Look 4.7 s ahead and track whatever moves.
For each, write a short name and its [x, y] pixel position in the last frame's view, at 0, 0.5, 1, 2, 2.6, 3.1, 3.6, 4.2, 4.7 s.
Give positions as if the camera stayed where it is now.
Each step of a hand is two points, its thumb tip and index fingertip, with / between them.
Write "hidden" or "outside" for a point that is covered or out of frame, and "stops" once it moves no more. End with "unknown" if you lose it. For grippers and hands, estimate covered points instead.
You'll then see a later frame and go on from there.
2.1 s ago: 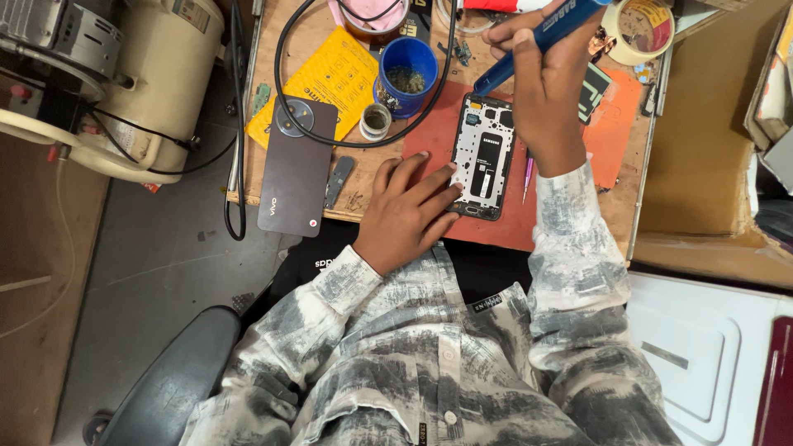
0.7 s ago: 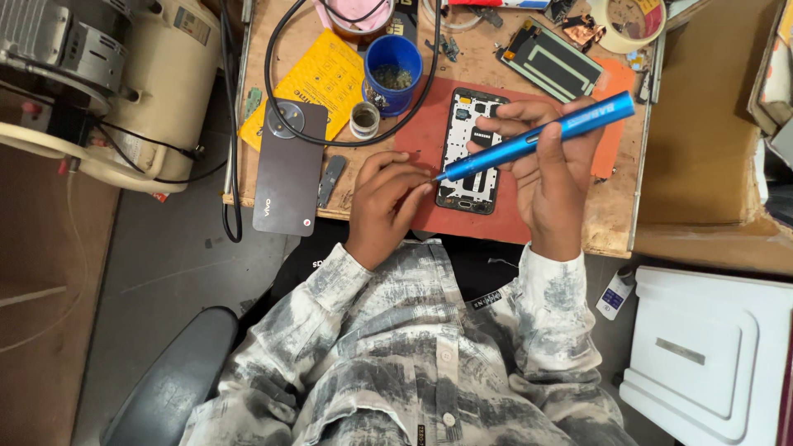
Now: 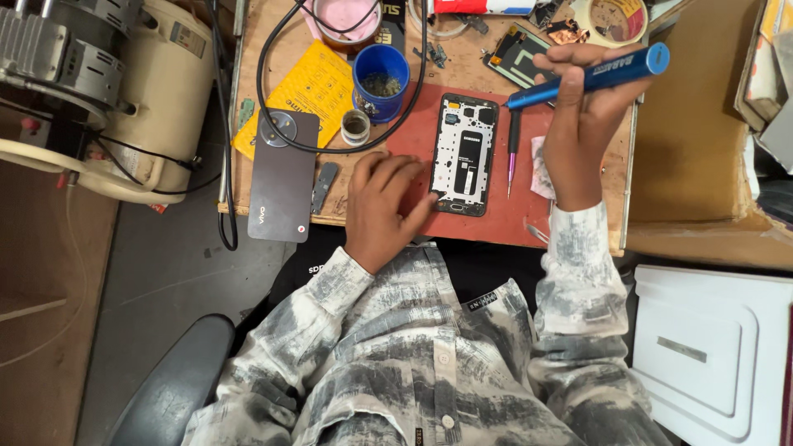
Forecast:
blue pen-shaped rotary tool: [586, 79] [576, 71] [574, 70] [574, 70] [574, 71] [551, 67] [555, 70] [557, 62] [573, 62]
right hand: [574, 66]/[611, 51] [565, 63]/[596, 41] [563, 57]/[598, 38] [561, 58]/[592, 42] [561, 59]/[603, 36] [530, 61]/[555, 47] [534, 65]/[555, 51] [536, 55]/[564, 36] [556, 56]/[591, 27]

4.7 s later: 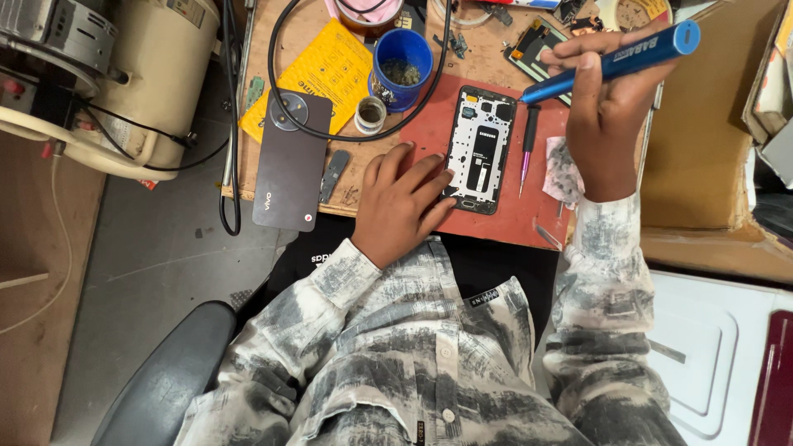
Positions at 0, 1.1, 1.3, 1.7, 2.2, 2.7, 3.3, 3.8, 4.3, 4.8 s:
blue pen-shaped rotary tool: [610, 66] [609, 72] [635, 98] [689, 163] [699, 201] [690, 202] [681, 202] [682, 206] stops
black Samsung phone without screen: [481, 150] [481, 150] [483, 153] [487, 150] [521, 158] [506, 178] [494, 169] [567, 229] [558, 204] [497, 155]
left hand: [450, 202]/[446, 174] [452, 202]/[447, 172] [491, 225]/[457, 172] [511, 211]/[473, 165] [511, 198]/[506, 174] [472, 203]/[509, 198] [458, 191]/[505, 187] [534, 288]/[546, 231] [526, 269]/[538, 212] [440, 180]/[499, 177]
right hand: [592, 58]/[632, 31] [594, 58]/[637, 36] [625, 82]/[650, 65] [695, 147]/[726, 147] [702, 190]/[731, 190] [694, 188]/[720, 191] [686, 190]/[714, 189] [686, 191]/[715, 194] stops

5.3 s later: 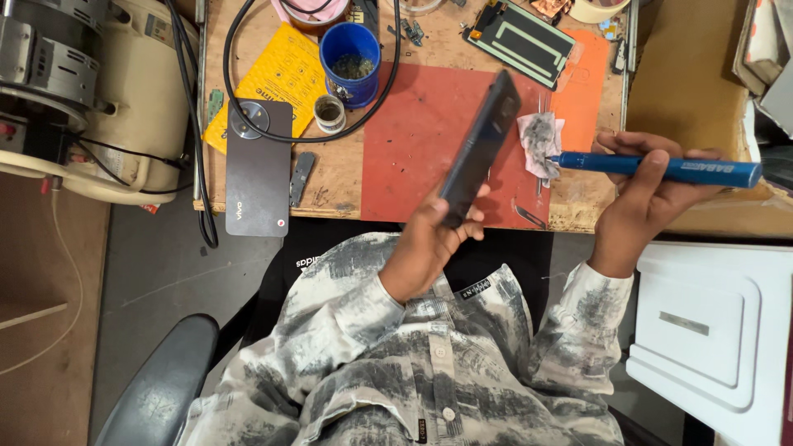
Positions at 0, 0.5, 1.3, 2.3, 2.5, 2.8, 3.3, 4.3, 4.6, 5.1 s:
blue pen-shaped rotary tool: [655, 167] [655, 169] [653, 168] [610, 179] [609, 177] [599, 178] [570, 177] [544, 169] [597, 134] [465, 45]
black Samsung phone without screen: [480, 149] [510, 180] [435, 138] [471, 175] [466, 175] [461, 176] [454, 174] [458, 178] [454, 180] [451, 179]
black and pink screwdriver: [496, 124] [496, 124] [496, 124] [496, 124] [496, 124] [496, 124] [519, 130] [500, 131] stops
left hand: [442, 195]/[474, 170] [491, 251]/[492, 183] [400, 164]/[447, 161] [470, 238]/[461, 184] [472, 238]/[458, 184] [473, 239]/[457, 184] [474, 235]/[454, 181] [476, 240]/[455, 184] [478, 245]/[450, 188] [420, 243]/[409, 216]
right hand: [660, 148]/[691, 151] [657, 153]/[687, 154] [655, 154]/[687, 154] [616, 163]/[641, 171] [617, 162]/[645, 163] [597, 161]/[628, 163] [592, 173]/[610, 168] [577, 164]/[565, 150] [624, 91]/[615, 99] [474, 70]/[467, 31]

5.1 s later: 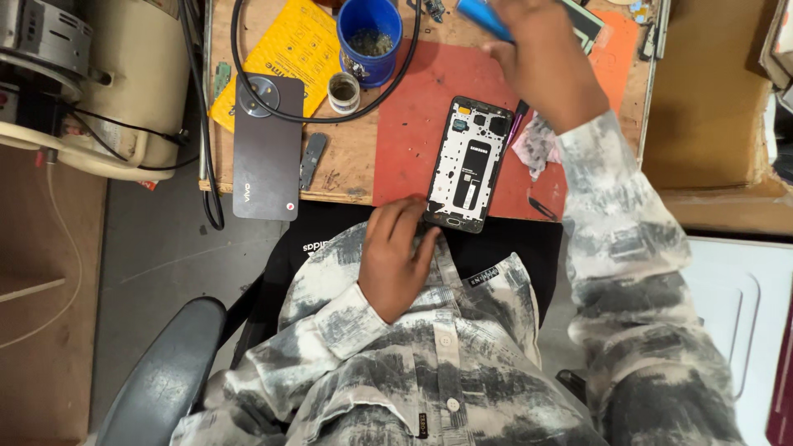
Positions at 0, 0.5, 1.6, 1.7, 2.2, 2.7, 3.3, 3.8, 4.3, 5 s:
blue pen-shaped rotary tool: [488, 19] [499, 43] stops
black Samsung phone without screen: [467, 164] [468, 163] [466, 166] [470, 166] [465, 174] [466, 175] [461, 177] [457, 176] [466, 179] [464, 179]
small thin metal blade: [543, 209] [543, 209] [524, 216] [511, 214] [505, 175] [503, 165] [506, 153] [501, 156] [514, 148] [518, 175]
left hand: [433, 230]/[423, 201] [437, 238]/[429, 233] [445, 224]/[459, 232] [452, 222]/[466, 234] [458, 239]/[466, 244] [454, 234]/[467, 244] [454, 233]/[466, 257] stops
right hand: [497, 47]/[494, 3] [476, 72]/[471, 25] [527, 223]/[533, 213] [513, 220]/[517, 210] [509, 181]/[514, 186] [509, 172]/[511, 175] [511, 154]/[508, 167] [511, 158]/[508, 166] [513, 152]/[509, 149] [524, 174]/[521, 172]

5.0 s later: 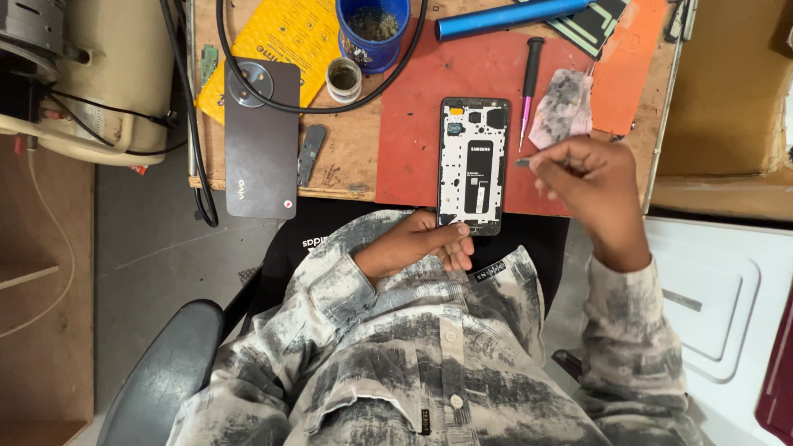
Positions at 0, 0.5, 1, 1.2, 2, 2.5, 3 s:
small thin metal blade: [530, 162] [519, 185] [512, 178] [513, 179] [511, 176] [516, 178] [512, 170]
left hand: [462, 227]/[467, 252] [461, 229]/[466, 249] [460, 229]/[466, 250] [462, 230]/[466, 252] [462, 229]/[462, 254] [465, 228]/[466, 252] [459, 215]/[473, 227]
right hand: [537, 163]/[535, 159] [524, 186]/[520, 190] [519, 179]/[515, 184] [519, 179]/[514, 184] [518, 181]/[513, 187] [522, 178]/[516, 185] [515, 174]/[511, 177]

